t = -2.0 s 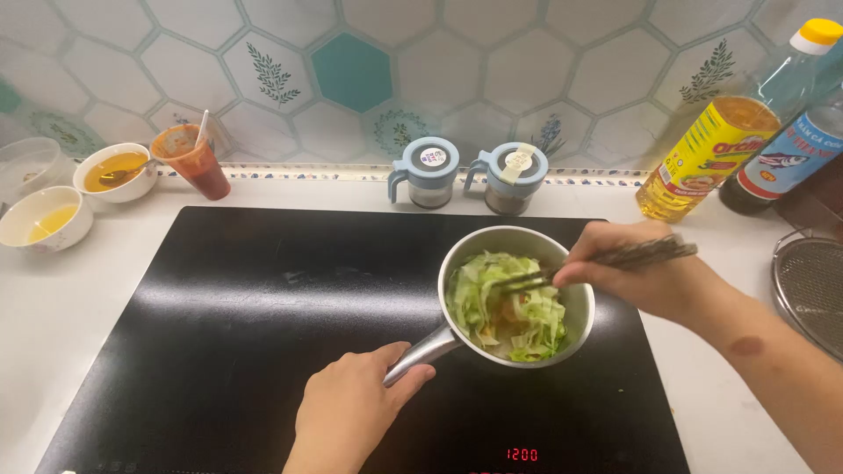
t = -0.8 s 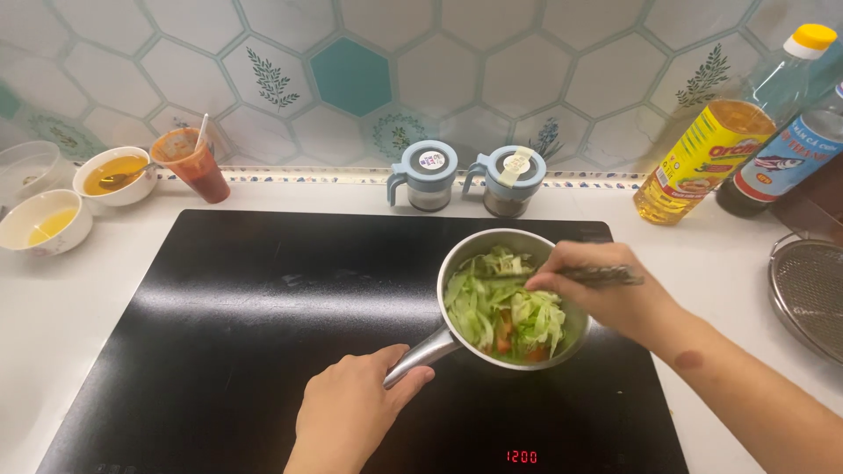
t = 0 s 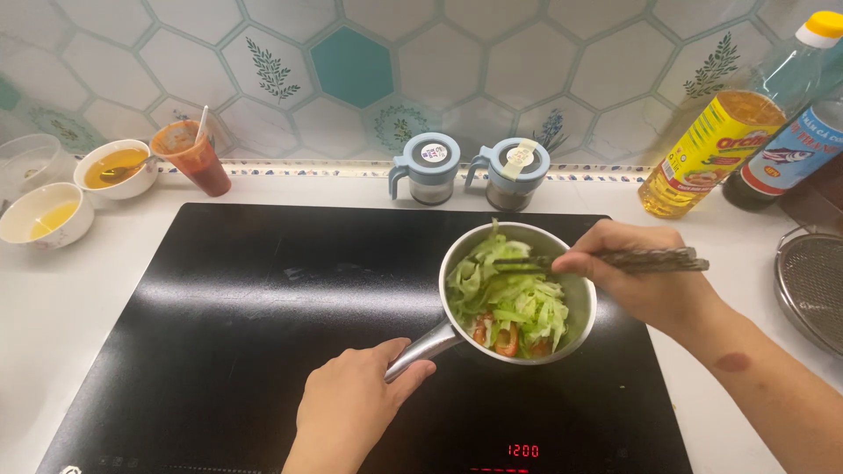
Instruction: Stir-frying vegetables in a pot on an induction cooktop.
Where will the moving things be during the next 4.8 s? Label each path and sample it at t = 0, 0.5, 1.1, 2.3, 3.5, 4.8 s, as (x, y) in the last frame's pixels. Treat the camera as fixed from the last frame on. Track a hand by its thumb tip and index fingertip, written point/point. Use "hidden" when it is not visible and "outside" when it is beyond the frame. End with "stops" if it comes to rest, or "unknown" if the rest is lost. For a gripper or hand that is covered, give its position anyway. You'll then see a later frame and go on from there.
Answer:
pair of dark wooden chopsticks: (601, 262) (578, 288) (603, 248) (578, 275) (599, 270) (622, 266)
right hand: (565, 265)/(570, 262) (542, 283)/(548, 285) (569, 246)/(572, 245) (547, 274)/(557, 281) (559, 257)/(583, 278) (589, 259)/(594, 271)

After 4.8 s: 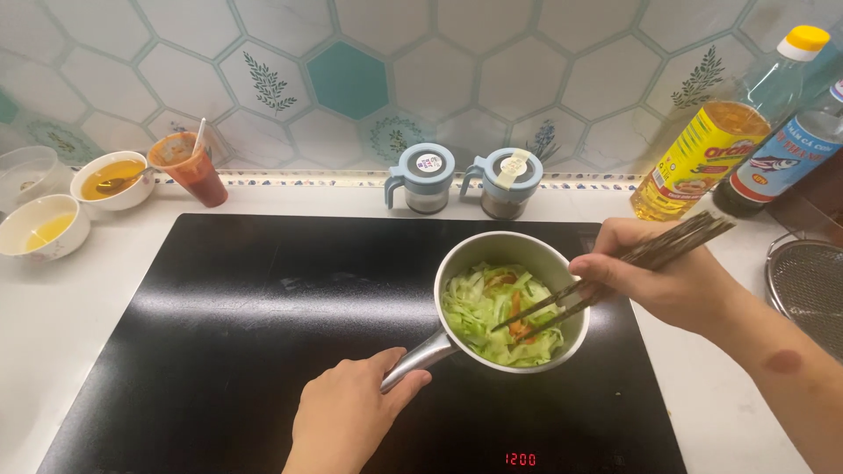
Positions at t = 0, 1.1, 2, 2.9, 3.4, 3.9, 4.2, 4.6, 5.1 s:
pair of dark wooden chopsticks: (614, 274) (596, 286) (601, 255) (594, 292) (559, 322) (565, 314) (596, 291) (607, 268) (590, 289)
left hand: (426, 378)/(402, 358) (437, 382)/(426, 361) (437, 392)/(412, 367) (409, 385)/(393, 358) stops
right hand: (581, 267)/(587, 279) (563, 275)/(572, 283) (583, 247)/(581, 244) (569, 294)/(578, 289) (533, 313)/(548, 319) (540, 297)/(554, 304) (562, 270)/(578, 280) (586, 245)/(587, 258) (562, 265)/(586, 279)

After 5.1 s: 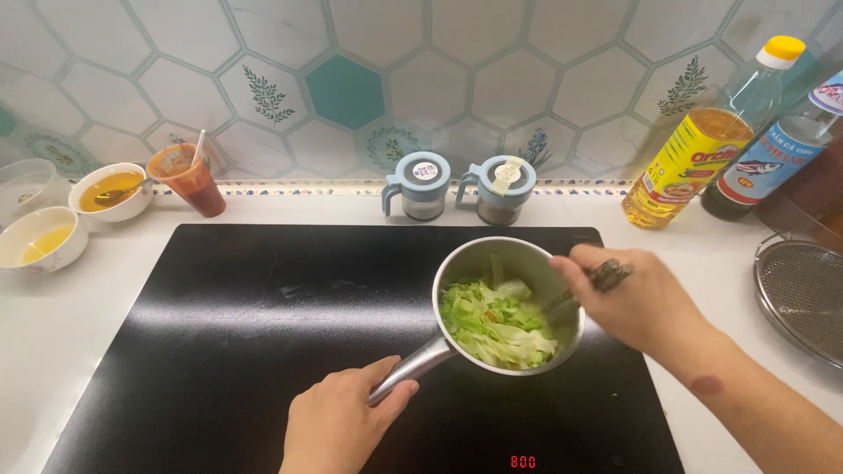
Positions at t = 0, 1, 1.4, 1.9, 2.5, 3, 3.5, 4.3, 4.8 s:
pair of dark wooden chopsticks: (584, 290) (629, 260) (572, 301) (598, 295) (587, 261) (600, 276) (583, 262) (559, 276) (537, 323)
right hand: (557, 267)/(579, 280) (598, 251)/(610, 262) (552, 309)/(560, 305) (570, 301)/(590, 298) (564, 273)/(577, 264) (577, 269)/(591, 275) (572, 243)/(573, 256) (532, 273)/(536, 276) (503, 322)/(519, 321)

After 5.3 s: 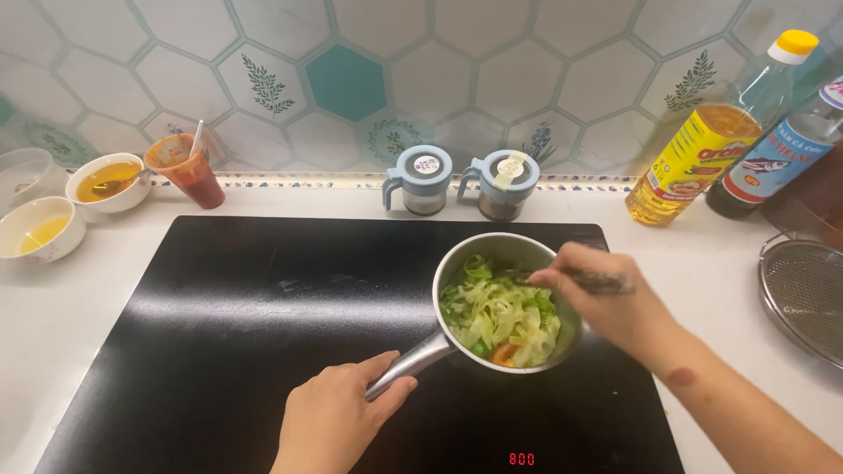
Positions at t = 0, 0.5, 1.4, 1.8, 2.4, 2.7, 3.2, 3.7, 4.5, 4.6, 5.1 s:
pair of dark wooden chopsticks: (572, 280) (575, 295) (561, 296) (567, 298) (550, 309) (614, 256) (603, 281) (598, 266) (560, 316) (590, 290) (583, 304)
left hand: (410, 383)/(398, 355) (411, 384)/(397, 356) (481, 430)/(465, 412) outside (402, 375)/(376, 356) (406, 383)/(388, 368) (413, 392)/(390, 369) stops
right hand: (546, 278)/(553, 280) (535, 291)/(551, 289) (533, 296)/(542, 294) (552, 298)/(553, 293) (532, 295)/(539, 300) (590, 239)/(594, 252) (586, 254)/(590, 274) (577, 257)/(583, 261) (542, 313)/(543, 314) (573, 281)/(575, 286) (557, 297)/(560, 304)

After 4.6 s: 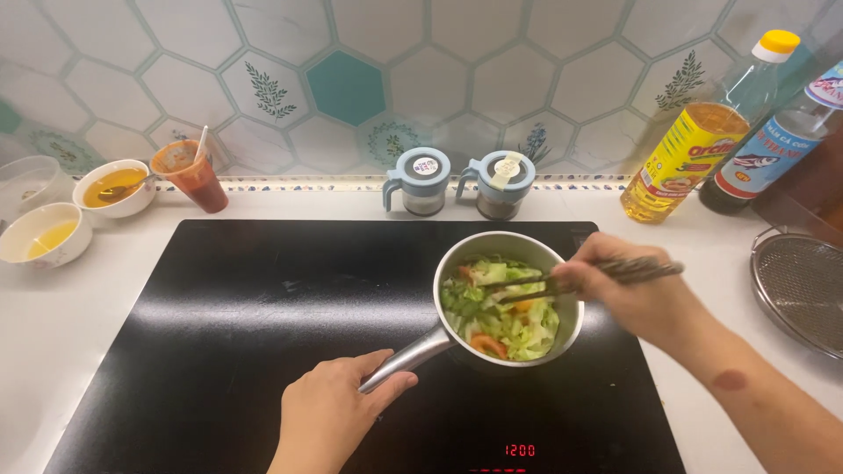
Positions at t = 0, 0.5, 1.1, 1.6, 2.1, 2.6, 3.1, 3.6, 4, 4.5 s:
pair of dark wooden chopsticks: (582, 280) (575, 294) (596, 266) (587, 260) (605, 262) (595, 258) (594, 288) (581, 262) (579, 293) (581, 268)
right hand: (566, 272)/(567, 277) (550, 288)/(554, 294) (571, 243)/(569, 259) (565, 239)/(572, 250) (581, 228)/(579, 249) (570, 256)/(578, 260) (570, 273)/(585, 281) (554, 261)/(557, 264) (562, 267)/(564, 281) (557, 269)/(561, 268)

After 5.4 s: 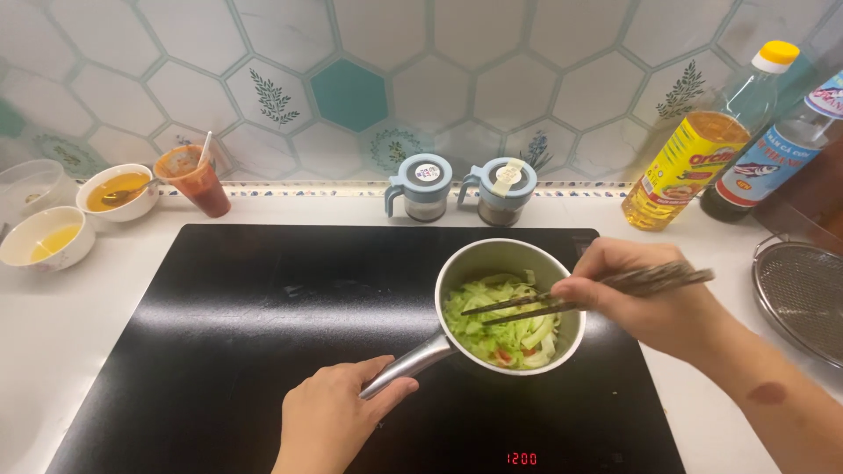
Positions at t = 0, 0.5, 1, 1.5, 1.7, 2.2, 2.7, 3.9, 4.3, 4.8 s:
pair of dark wooden chopsticks: (590, 295) (602, 266) (586, 296) (605, 270) (578, 297) (543, 335) (597, 281) (607, 282) (609, 311) (604, 314)
left hand: (412, 385)/(392, 359) (412, 387)/(389, 363) (411, 387)/(389, 361) (411, 387)/(388, 363) (413, 387)/(390, 363) (412, 386)/(389, 363) (412, 385)/(391, 361) (411, 388)/(392, 362) (410, 393)/(383, 361) (382, 189)/(352, 185)
right hand: (566, 290)/(569, 292) (583, 264)/(583, 265) (565, 282)/(567, 291) (574, 269)/(576, 268) (549, 298)/(553, 295) (514, 337)/(528, 334) (567, 282)/(572, 286) (591, 269)/(598, 275) (584, 312)/(592, 308) (586, 332)/(590, 304)

